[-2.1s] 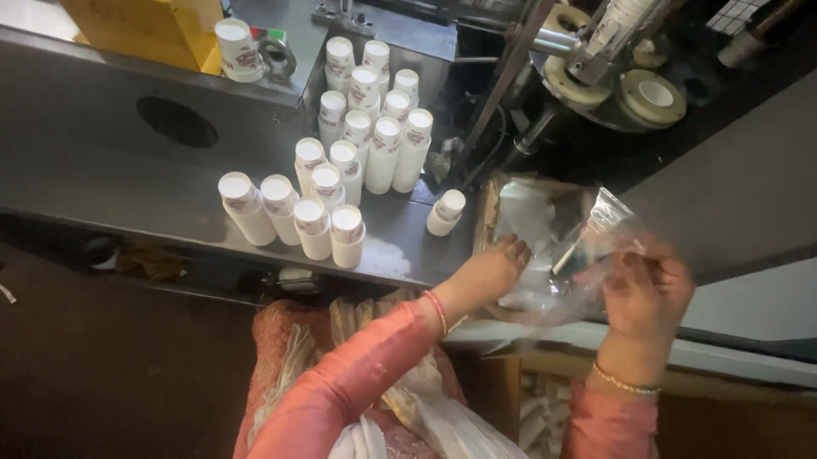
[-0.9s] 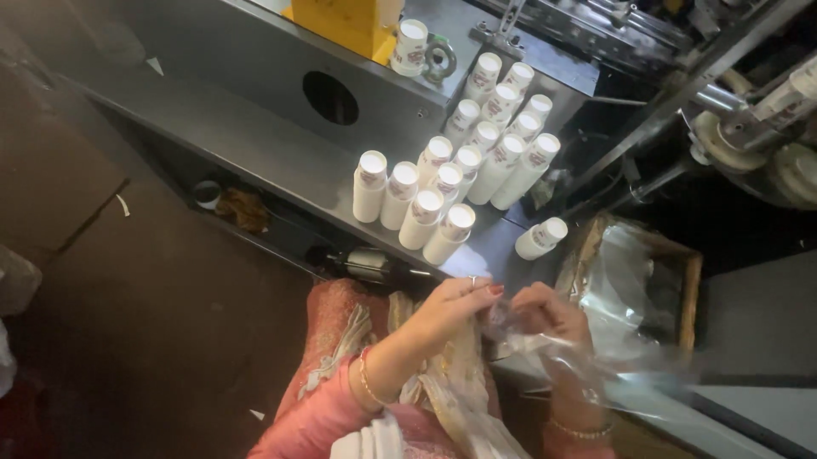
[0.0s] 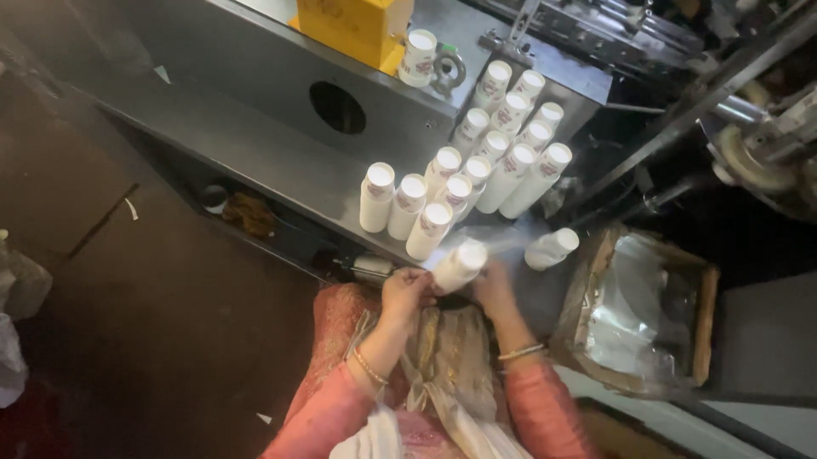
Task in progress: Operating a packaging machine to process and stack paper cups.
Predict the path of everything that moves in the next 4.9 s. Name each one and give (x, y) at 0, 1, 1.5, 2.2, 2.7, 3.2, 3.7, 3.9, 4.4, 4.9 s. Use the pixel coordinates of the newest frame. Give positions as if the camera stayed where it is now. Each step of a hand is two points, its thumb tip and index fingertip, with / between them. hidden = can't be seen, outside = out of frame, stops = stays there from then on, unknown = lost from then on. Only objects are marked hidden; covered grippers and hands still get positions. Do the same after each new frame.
stack of white paper cups: (458, 266) (538, 390) hidden hidden hidden hidden hidden hidden hidden hidden
stack of white paper cups: (474, 179) (474, 179) (474, 179) (474, 179) (474, 179) (463, 257) (455, 244) (455, 244) (455, 244) (471, 250)
clear plastic sleeve: (479, 252) (532, 397) hidden hidden hidden hidden hidden hidden hidden hidden
clear plastic sleeve: hidden hidden hidden (588, 336) (469, 384) (459, 375) (468, 364) (465, 367) (465, 375) (481, 258)
left hand: (431, 273)/(430, 274) (510, 356)/(509, 346) (488, 326)/(490, 326) (548, 305)/(546, 286) (475, 334)/(460, 333) (465, 338)/(451, 333) (459, 327)/(478, 305) (452, 311)/(461, 299) (477, 339)/(475, 332) (446, 250)/(449, 249)
right hand: (466, 267)/(466, 254) (564, 408)/(574, 395) (645, 290)/(651, 277) (619, 326)/(608, 323) (493, 204)/(498, 190) (491, 256)/(492, 240) (478, 320)/(472, 289) (490, 333)/(487, 331) (470, 295)/(471, 298) (481, 238)/(478, 221)

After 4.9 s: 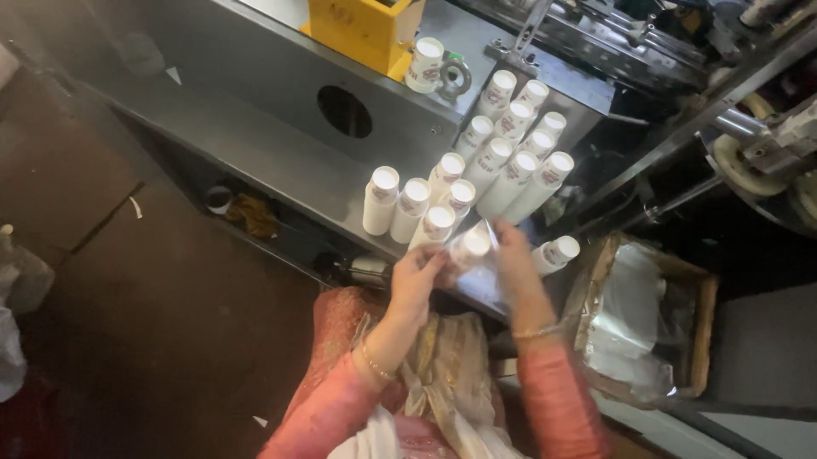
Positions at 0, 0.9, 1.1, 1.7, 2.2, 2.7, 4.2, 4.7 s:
stack of white paper cups: (467, 252) (476, 376) (472, 398) hidden hidden hidden hidden hidden
stack of white paper cups: hidden hidden hidden hidden hidden outside (432, 222) (436, 223)
clear plastic sleeve: (477, 261) (483, 366) (471, 400) hidden hidden hidden hidden hidden
left hand: (444, 253)/(446, 252) (505, 363)/(506, 330) (513, 372)/(509, 351) (460, 304)/(461, 305) (410, 287)/(409, 290) (422, 228)/(434, 238) (451, 260)/(448, 270) (458, 264)/(452, 278)
right hand: (478, 241)/(474, 225) (532, 308)/(535, 301) (506, 395)/(515, 374) outside outside (649, 253)/(662, 204) (470, 256)/(477, 220) (470, 256)/(477, 224)

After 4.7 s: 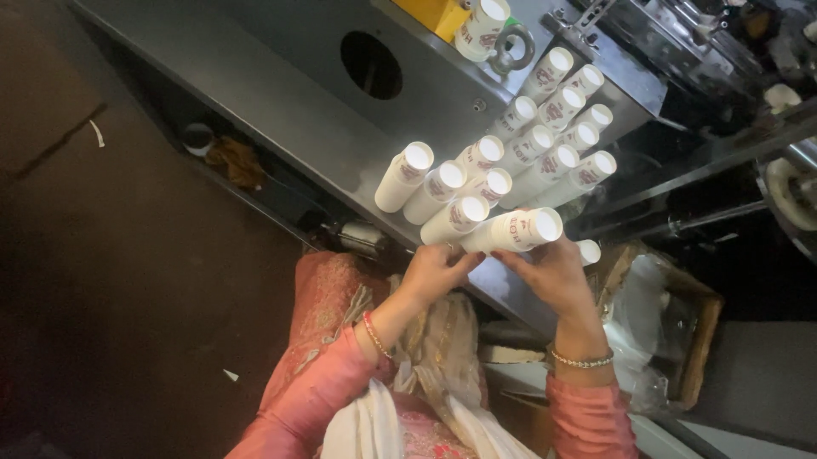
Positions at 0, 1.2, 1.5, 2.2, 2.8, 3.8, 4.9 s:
stack of white paper cups: (577, 180) (577, 180) (577, 180) (577, 180) (576, 186) (508, 258) (500, 235)
stack of white paper cups: (492, 236) (547, 240) stops
stack of white paper cups: (532, 227) (507, 264) (507, 260) (517, 260) (521, 251) stops
left hand: (480, 257)/(468, 268) (437, 245)/(433, 244) (461, 259)/(452, 257) (498, 275)/(484, 295) (494, 279)/(473, 270) (476, 286)/(460, 281) (485, 257)/(474, 265)
right hand: (499, 253)/(512, 217) (498, 280)/(522, 256) (505, 280)/(522, 250) (521, 271)/(543, 246) (592, 176)/(619, 161) (520, 267)/(536, 238) (503, 250)/(521, 216)

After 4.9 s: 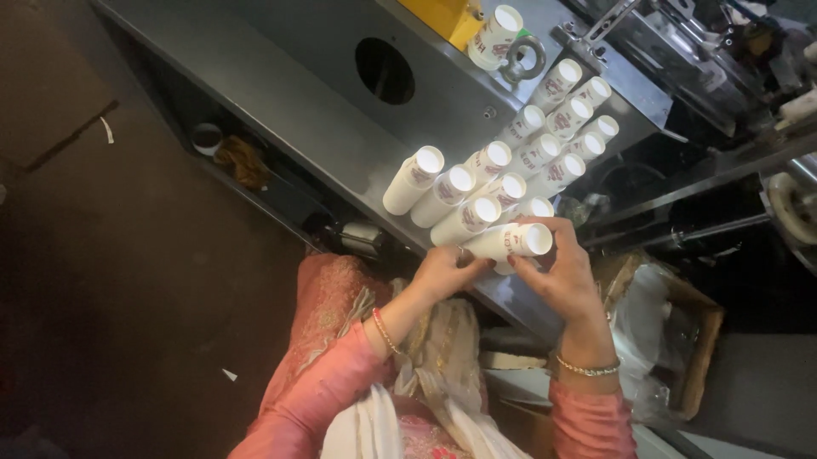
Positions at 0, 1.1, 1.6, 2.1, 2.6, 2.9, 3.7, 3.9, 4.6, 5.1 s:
stack of white paper cups: (508, 265) (508, 265) (508, 265) (508, 265) (508, 265) (508, 265) (508, 265) (541, 260) (527, 283) (527, 283)
short stack of paper cups: hidden hidden hidden (615, 239) (583, 260) stops
clear plastic sleeve: hidden hidden hidden hidden hidden (624, 329) (556, 343) (524, 378) (497, 390) (491, 410)
left hand: (491, 263)/(479, 272) (481, 249)/(463, 268) (489, 251)/(475, 271) (471, 270)/(460, 283) (463, 304)/(452, 314) (487, 319)/(477, 328) (515, 299)/(503, 308) (513, 330)/(499, 330) (507, 345)/(535, 331) (517, 366)/(508, 364)
right hand: (510, 256)/(527, 223) (507, 238)/(533, 213) (508, 239)/(536, 218) (592, 240)/(633, 231) (649, 300)/(658, 289) (629, 316)/(640, 317) (572, 350)/(561, 347) (570, 274)/(582, 266) (520, 365)/(518, 352) (519, 340)/(519, 342)

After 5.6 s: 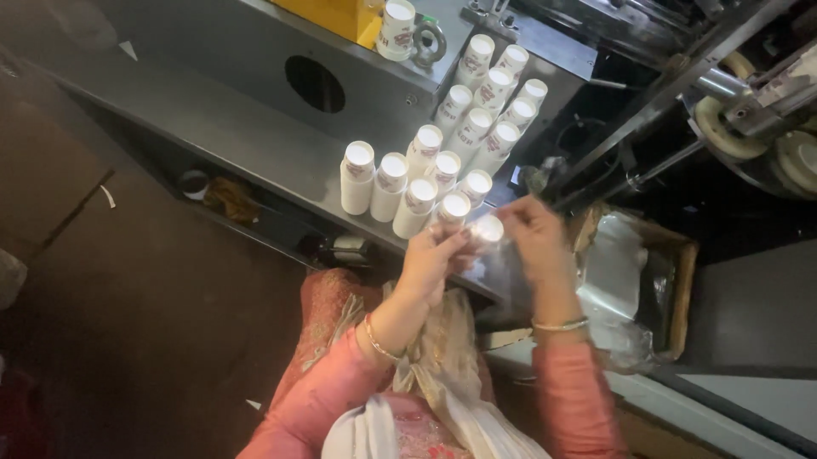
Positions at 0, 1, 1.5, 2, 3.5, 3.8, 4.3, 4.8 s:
stack of white paper cups: (449, 214) (449, 214) (449, 214) (449, 214) (449, 214) (449, 221) (448, 307) (458, 377)
stack of white paper cups: (477, 241) (473, 373) hidden hidden hidden hidden hidden hidden
clear plastic sleeve: (492, 261) (470, 381) hidden hidden hidden hidden hidden hidden
clear plastic sleeve: (577, 275) (577, 275) (549, 273) (518, 296) (477, 299) (457, 248) (446, 326) (476, 383)
left hand: (463, 238)/(466, 235) (513, 329)/(505, 321) (552, 268)/(538, 251) (484, 289)/(487, 284) (450, 266)/(456, 261) (427, 212)/(429, 209) (433, 258)/(433, 254) (499, 351)/(502, 320)
right hand: (502, 218)/(501, 217) (509, 347)/(520, 331) (635, 421)/(635, 416) (520, 302)/(512, 293) (474, 238)/(475, 240) (474, 199)/(475, 196) (464, 252)/(464, 248) (533, 315)/(536, 311)

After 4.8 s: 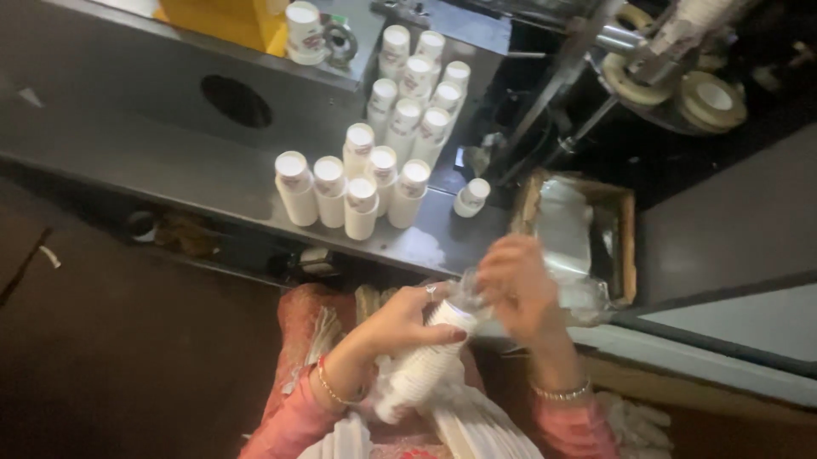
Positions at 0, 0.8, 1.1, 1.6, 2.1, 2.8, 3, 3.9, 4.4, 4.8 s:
stack of white paper cups: (408, 194) (408, 194) (408, 194) (408, 194) (397, 202) (381, 223) (381, 223) (397, 233) (411, 335) (414, 371)
clear plastic sleeve: hidden hidden (554, 260) (484, 317) (407, 342) (433, 333) (491, 335) (406, 225) (410, 335) (415, 369)
left hand: (460, 329)/(461, 300) (459, 297)/(457, 297) (453, 291)/(452, 291) (450, 260)/(455, 256) (405, 284)/(394, 288) (396, 283)/(409, 264) (394, 283)/(405, 277) (375, 237)/(378, 236) (400, 246)/(403, 239) (443, 343)/(440, 312)
right hand: (483, 287)/(484, 283) (569, 243)/(575, 237) (564, 229)/(571, 228) (500, 282)/(498, 281) (408, 196)/(418, 183) (428, 298)/(428, 290) (443, 284)/(431, 291) (410, 221)/(410, 210) (413, 263)/(409, 258) (453, 304)/(455, 297)

